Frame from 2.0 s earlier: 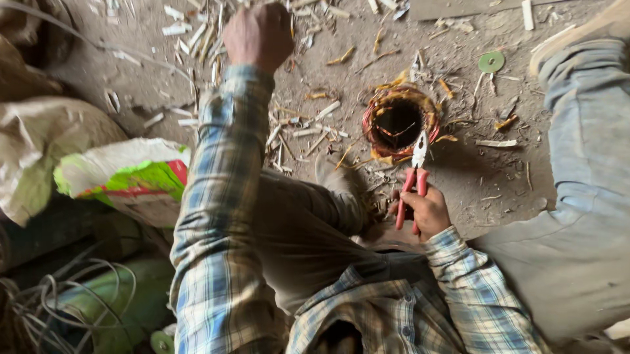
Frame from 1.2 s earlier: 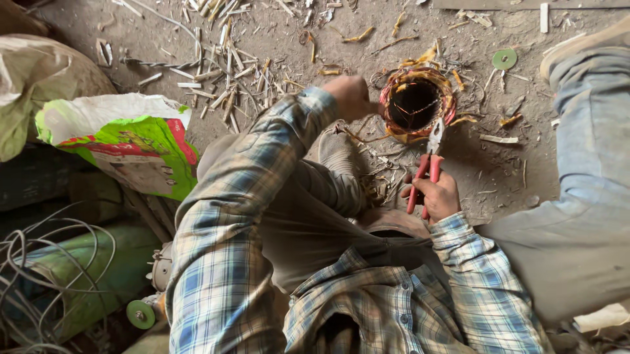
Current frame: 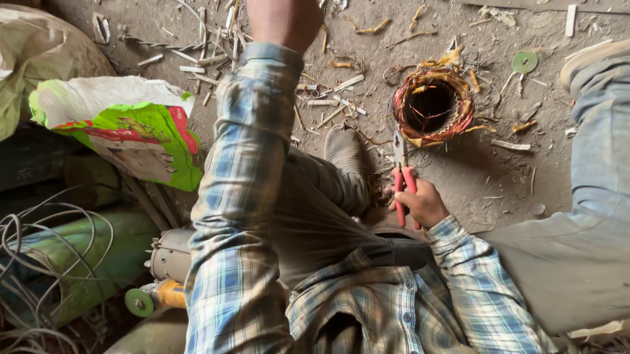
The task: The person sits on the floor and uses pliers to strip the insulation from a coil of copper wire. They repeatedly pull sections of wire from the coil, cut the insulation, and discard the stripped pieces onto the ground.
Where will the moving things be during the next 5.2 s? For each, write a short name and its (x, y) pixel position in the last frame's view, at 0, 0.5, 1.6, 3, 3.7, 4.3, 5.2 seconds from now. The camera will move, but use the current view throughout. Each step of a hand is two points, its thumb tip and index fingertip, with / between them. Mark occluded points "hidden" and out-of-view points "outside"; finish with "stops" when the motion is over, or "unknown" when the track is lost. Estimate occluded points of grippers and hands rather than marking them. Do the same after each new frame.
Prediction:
red-handled pliers: (403, 169) (400, 175) (402, 172) (385, 171) (379, 175) (377, 176) (372, 189)
short copper wire piece with yellow insulation: hidden hidden hidden (373, 142) (364, 150) (372, 156) (362, 169)
left hand: (312, 4)/(308, 5) (362, 135)/(352, 133) (366, 198)/(360, 202) (370, 143)/(373, 138) (355, 151)/(357, 151) (352, 165)/(370, 150) (349, 186)/(358, 177)
right hand: (400, 194)/(393, 175) (398, 199)/(401, 198) (402, 193)/(393, 178) (387, 200)/(376, 180) (384, 202)/(369, 189) (379, 203)/(369, 185) (378, 219)/(365, 202)

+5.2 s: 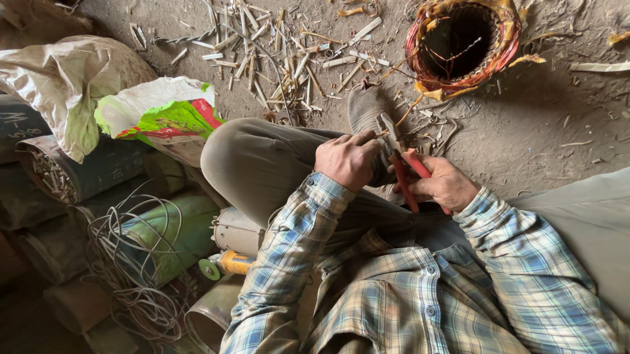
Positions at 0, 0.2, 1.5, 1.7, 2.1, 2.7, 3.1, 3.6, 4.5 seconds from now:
red-handled pliers: (402, 153) (403, 153) (433, 133) (443, 134) (446, 144) (500, 118) (467, 145) (455, 150) (510, 129)
short copper wire piece with yellow insulation: (381, 135) (381, 135) (348, 159) (362, 163) (402, 179) (399, 187) (413, 180) (416, 185) (432, 171)
left hand: (367, 155)/(377, 144) (370, 152)/(378, 142) (340, 175)/(349, 166) (356, 177)/(363, 167) (392, 191)/(395, 187) (391, 197)/(396, 197) (400, 194)/(401, 184) (407, 193)/(405, 176) (397, 179)/(390, 170)
right hand: (411, 187)/(396, 169) (411, 187)/(397, 171) (426, 165)/(419, 140) (424, 165)/(422, 135) (411, 177)/(414, 149) (449, 151)/(460, 131) (432, 174)/(436, 153) (424, 180)/(429, 156) (459, 153)/(476, 135)

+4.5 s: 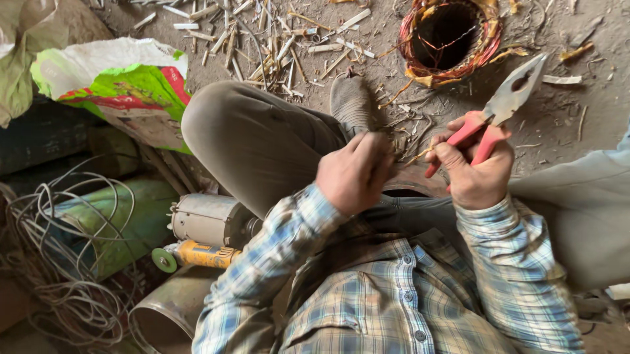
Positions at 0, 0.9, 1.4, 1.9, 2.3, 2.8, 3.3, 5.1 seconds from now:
red-handled pliers: (489, 121) (471, 137) (571, 115) (529, 114) (504, 114) (479, 114) (448, 123) (488, 94)
short copper wire piece with yellow insulation: (417, 156) (414, 168) (472, 143) hidden hidden hidden hidden hidden
left hand: (386, 161)/(379, 152) (403, 174)/(397, 177) (398, 165)/(385, 162) (404, 154)/(405, 140) (376, 107)/(374, 94) (385, 127)/(381, 125) (407, 91)/(402, 94) outside
right hand: (442, 142)/(458, 126) (435, 141)/(444, 139) (513, 123)/(530, 114) unknown

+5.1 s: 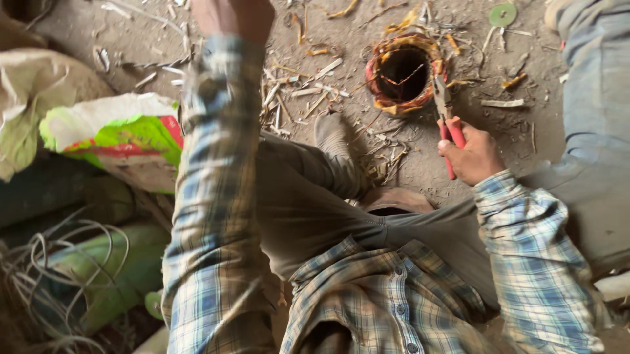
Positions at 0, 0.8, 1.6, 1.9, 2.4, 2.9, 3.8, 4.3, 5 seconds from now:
red-handled pliers: (447, 120) (416, 147) (399, 139) (396, 142) (409, 140) (408, 152) (470, 135) (453, 132) (438, 146)
left hand: outside (380, 110)/(380, 111) (375, 118)/(393, 114) (375, 118)/(390, 113) (371, 102)/(373, 102) (349, 118)/(348, 111) (416, 121)/(412, 118) (390, 110)/(381, 124) (418, 150)/(413, 156)
right hand: (442, 142)/(441, 125) (421, 175)/(424, 173) (398, 164)/(390, 152) (388, 165)/(382, 158) (395, 153)/(393, 158) (398, 176)/(394, 159) (445, 153)/(452, 135) (432, 148)/(440, 127) (444, 171)/(448, 164)

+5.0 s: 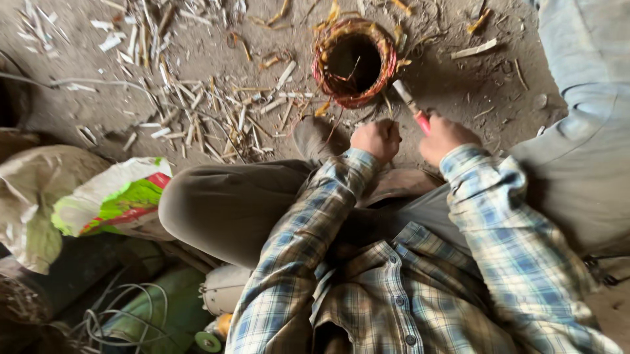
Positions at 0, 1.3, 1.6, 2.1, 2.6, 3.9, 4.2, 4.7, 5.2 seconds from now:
red-handled pliers: (417, 114) (458, 147) (463, 153) (447, 145) (412, 153) (466, 187) (483, 193) (431, 166) (435, 149)
left hand: (398, 125)/(395, 132) (463, 195)/(460, 184) (457, 188)/(452, 183) (409, 143)/(405, 144) (392, 121)/(397, 121) (391, 130)/(398, 135) (395, 141)/(403, 143) (390, 145)/(395, 146) (377, 131)/(378, 128)
right hand: (431, 139)/(435, 129) (459, 157)/(460, 139) (460, 155)/(465, 139) (463, 157)/(458, 143) (418, 179)/(410, 181) (472, 234)/(465, 210) (474, 239)/(475, 199) (439, 199)/(432, 174) (467, 180)/(456, 170)

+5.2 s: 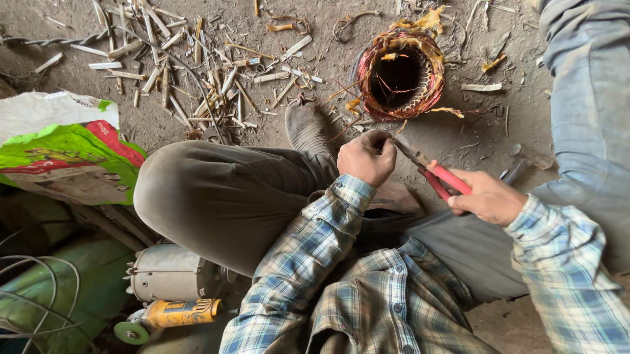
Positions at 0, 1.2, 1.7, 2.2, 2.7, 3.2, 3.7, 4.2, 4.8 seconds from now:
red-handled pliers: (427, 168) (410, 169) (411, 169) (525, 194) (433, 148) (423, 150) (416, 153) (414, 171) (410, 178)
left hand: (389, 139)/(388, 136) (383, 134)/(387, 128) (389, 133)/(402, 139) (421, 133)/(420, 86) (395, 132)/(383, 139) (404, 155)/(394, 162) (384, 120)/(384, 124) (388, 127)/(389, 129) (398, 134)/(406, 138)
right hand: (451, 204)/(440, 191) (419, 198)/(408, 183) (416, 198)/(409, 191) (502, 237)/(499, 192) (443, 181)/(438, 162) (432, 180)/(426, 156) (419, 183)/(415, 175) (423, 213)/(409, 194) (419, 235)/(413, 200)

